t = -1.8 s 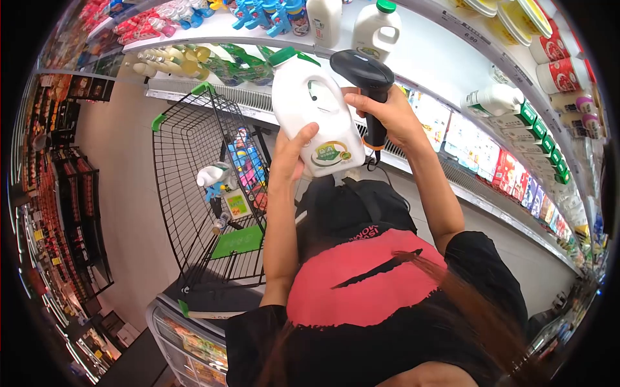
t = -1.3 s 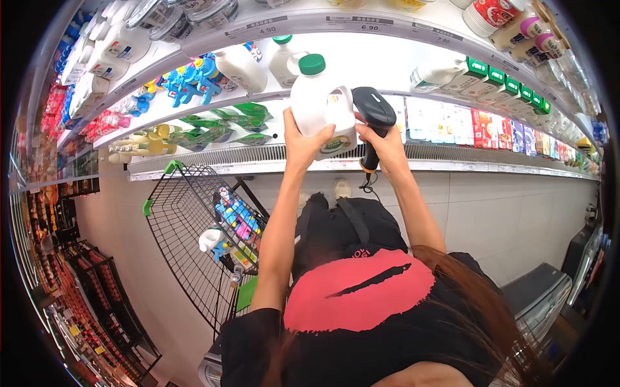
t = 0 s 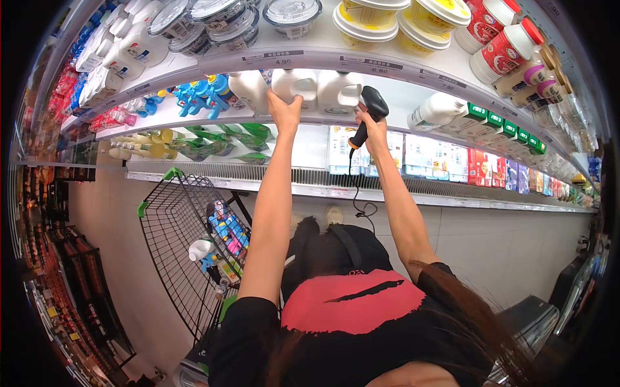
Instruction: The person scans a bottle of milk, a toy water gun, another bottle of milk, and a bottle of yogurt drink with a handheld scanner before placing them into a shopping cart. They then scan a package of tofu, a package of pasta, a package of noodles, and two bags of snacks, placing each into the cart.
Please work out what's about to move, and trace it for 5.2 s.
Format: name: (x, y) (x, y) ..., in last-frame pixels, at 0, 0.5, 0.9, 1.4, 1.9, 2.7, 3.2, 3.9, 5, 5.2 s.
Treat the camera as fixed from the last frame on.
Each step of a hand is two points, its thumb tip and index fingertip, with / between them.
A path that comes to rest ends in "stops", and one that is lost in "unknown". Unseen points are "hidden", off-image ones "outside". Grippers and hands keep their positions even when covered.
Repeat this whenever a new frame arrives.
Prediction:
black handheld barcode scanner: (372, 106) (350, 144) (255, 199) (217, 209) (199, 216) (217, 249) (225, 200) (287, 178) (423, 215) (425, 213)
milk jug with white cap and green label: (202, 252) (202, 252) (202, 252) (190, 246) (170, 248) (180, 244) (193, 225) (225, 203) (402, 103) (404, 102)
left hand: (299, 95)/(272, 86) (267, 150)/(243, 139) (205, 250)/(203, 257) (187, 248)/(187, 248) (156, 269)/(158, 260) (150, 251)/(155, 238) (169, 237)/(171, 227) (185, 207)/(195, 191) (397, 91)/(402, 84) (399, 93)/(404, 86)
right hand: (358, 113)/(363, 102) (336, 160)/(340, 149) (257, 214)/(256, 196) (222, 222)/(217, 206) (205, 235)/(201, 214) (231, 268)/(217, 244) (226, 227)/(223, 206) (276, 200)/(279, 183) (410, 221)/(418, 212) (412, 218)/(421, 210)

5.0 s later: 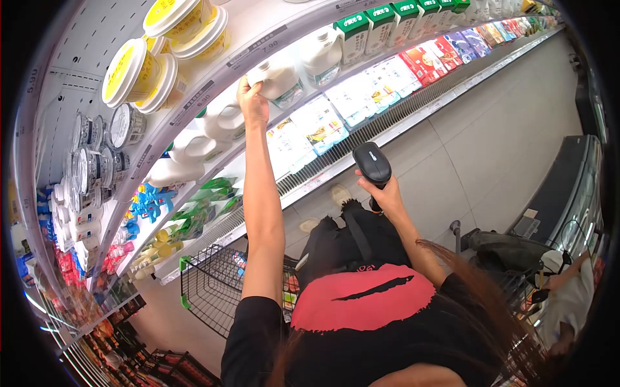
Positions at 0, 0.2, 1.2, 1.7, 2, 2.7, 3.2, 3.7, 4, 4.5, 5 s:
black handheld barcode scanner: (372, 164) (373, 161) (266, 257) (247, 309) (219, 321) (199, 323) (190, 323) (191, 323) (192, 325) (159, 330) (147, 328)
wire shopping cart with green trim: (223, 285) (223, 285) (247, 331) (250, 342) (233, 347) (218, 346) (218, 335) stops
pink water gun drink bottle: (260, 282) (260, 282) (260, 282) (260, 282) (260, 282) (260, 282) (260, 282) (231, 294) (223, 314) (183, 344) (162, 342)
left hand: (259, 80)/(257, 71) (263, 79)/(261, 70) (272, 311)/(272, 321) (274, 319)/(282, 320) (258, 330)/(267, 329) (238, 337)/(247, 335) (227, 313)/(228, 312) (223, 309)/(226, 312) (216, 324)/(216, 325) (183, 362)/(183, 359) (161, 358)/(159, 352)
right hand: (361, 181)/(366, 165) (361, 177)/(367, 161) (279, 267)/(268, 251) (259, 315)/(248, 304) (230, 328)/(220, 318) (205, 326)/(199, 319) (193, 327)/(193, 320) (194, 328)/(192, 320) (195, 329)/(193, 322) (164, 337)/(162, 330) (155, 339)/(151, 329)

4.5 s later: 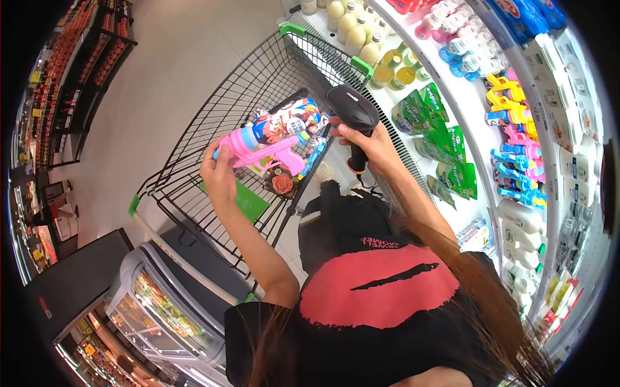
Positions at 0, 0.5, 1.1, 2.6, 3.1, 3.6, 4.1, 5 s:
black handheld barcode scanner: (353, 111) (425, 138) (436, 193) (474, 236) (471, 231) (464, 229) (462, 234) (459, 226)
pink water gun drink bottle: (271, 135) (338, 134) (363, 135) (519, 144) (515, 145) (512, 149) (509, 146) (517, 150)
left hand: (224, 146)/(224, 136) (278, 127)/(273, 97) (336, 103)/(348, 84) (518, 155)/(522, 143) (514, 157)/(522, 136) (503, 163)/(521, 144) (506, 160)/(518, 134) (515, 159)/(517, 148)
right hand: (339, 130)/(339, 111) (402, 164)/(407, 135) (410, 215)/(438, 181) (464, 246)/(473, 244) (463, 240)/(469, 240) (455, 239)/(463, 238) (453, 242)/(461, 241) (449, 234)/(457, 232)

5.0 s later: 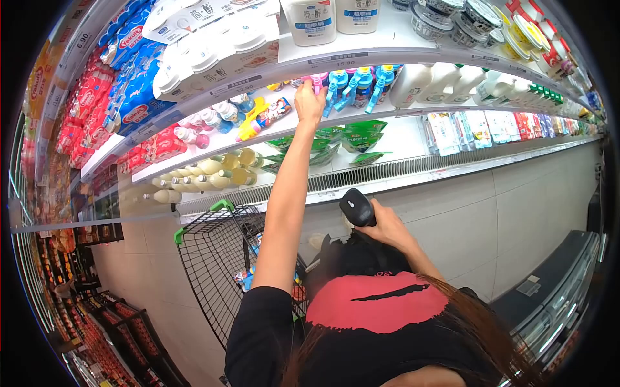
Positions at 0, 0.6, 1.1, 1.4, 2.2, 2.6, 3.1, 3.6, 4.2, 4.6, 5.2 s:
black handheld barcode scanner: (357, 208) (361, 189) (349, 197) (357, 198) (349, 200) (316, 218) (277, 256) (266, 258) (265, 257) (271, 254) (246, 264)
yellow water gun drink bottle: (264, 116) (264, 115) (271, 101) (281, 91) (302, 90) stops
blue water gun drink bottle: hidden hidden hidden hidden hidden (262, 251) (262, 251) (262, 251) (263, 244) (247, 248) (217, 282)
left hand: (327, 90)/(314, 84) (249, 126)/(235, 135) (264, 95)/(254, 94) (278, 84)/(269, 74) (312, 89)/(294, 75) (252, 191)/(241, 186) (268, 270)/(264, 271) (255, 263)/(252, 259) (273, 255)/(264, 254) (258, 253)/(257, 254) (212, 301)/(217, 296)
right hand: (356, 228)/(365, 210) (360, 207)/(370, 192) (350, 215)/(357, 197) (356, 216)/(364, 197) (349, 218)/(357, 202) (319, 236)/(323, 218) (283, 268)/(281, 250) (270, 270)/(269, 255) (269, 268)/(269, 252) (277, 267)/(278, 251) (261, 270)/(247, 256)

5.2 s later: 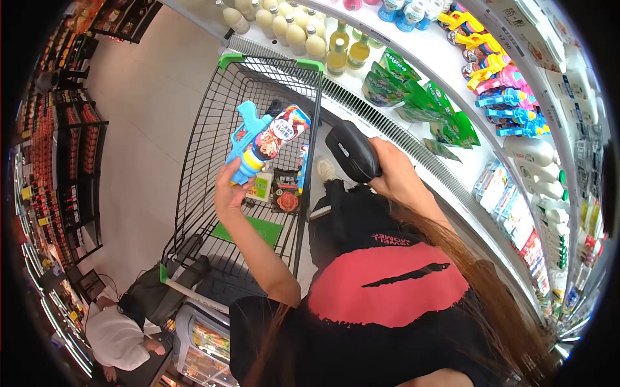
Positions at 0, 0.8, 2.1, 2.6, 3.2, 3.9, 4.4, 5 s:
black handheld barcode scanner: (354, 152) (438, 127) (409, 200) (453, 185) (481, 199) (450, 168) (368, 163) (364, 158)
blue water gun drink bottle: (266, 140) (338, 124) (320, 119) (389, 95) (480, 57) (474, 54) stops
blue water gun drink bottle: (303, 167) (303, 167) (303, 167) (303, 167) (303, 167) (303, 167) (303, 167) (290, 162)
left hand: (237, 159)/(244, 155) (298, 147)/(287, 117) (307, 107)/(287, 85) (399, 80)/(375, 60) (489, 59)/(478, 46) (347, 103)/(339, 95) (309, 167)/(302, 167) (282, 165)/(280, 163)
right hand: (365, 172)/(368, 146) (407, 156)/(415, 121) (403, 232)/(412, 199) (439, 207)/(453, 180) (471, 209)/(479, 199) (437, 182)/(443, 171) (363, 182)/(371, 159) (359, 176)/(369, 151)

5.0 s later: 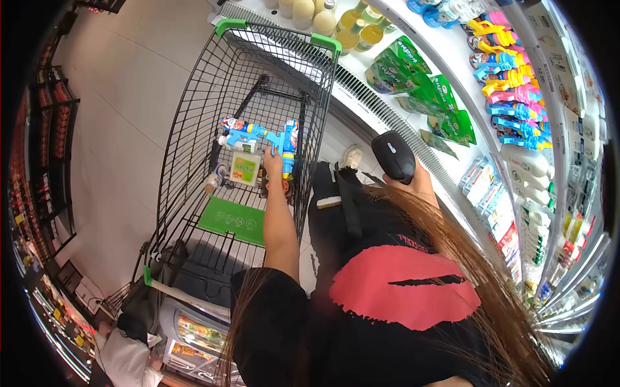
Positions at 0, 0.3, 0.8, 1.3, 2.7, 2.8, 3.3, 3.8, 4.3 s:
black handheld barcode scanner: (393, 158) (383, 165) (379, 186) (436, 148) (483, 184) (483, 182) (464, 156) (421, 148) (398, 145)
blue water gun drink bottle: (286, 146) (288, 143) (337, 159) (408, 157) (486, 51) (485, 51) stops
left hand: (277, 149)/(275, 146) (268, 143)/(266, 135) (309, 154)/(317, 143) (380, 169)/(409, 169) (491, 65)/(496, 52) (489, 64)/(493, 50) (484, 73)/(482, 45) (251, 133)/(245, 135) (239, 139)/(228, 132)
right hand: (388, 176)/(398, 151) (389, 189)/(396, 167) (392, 205)/(398, 184) (447, 143)/(411, 137) (476, 187)/(474, 181) (475, 185)/(474, 179) (454, 165)/(455, 157) (407, 161)/(407, 154) (383, 160)/(387, 151)

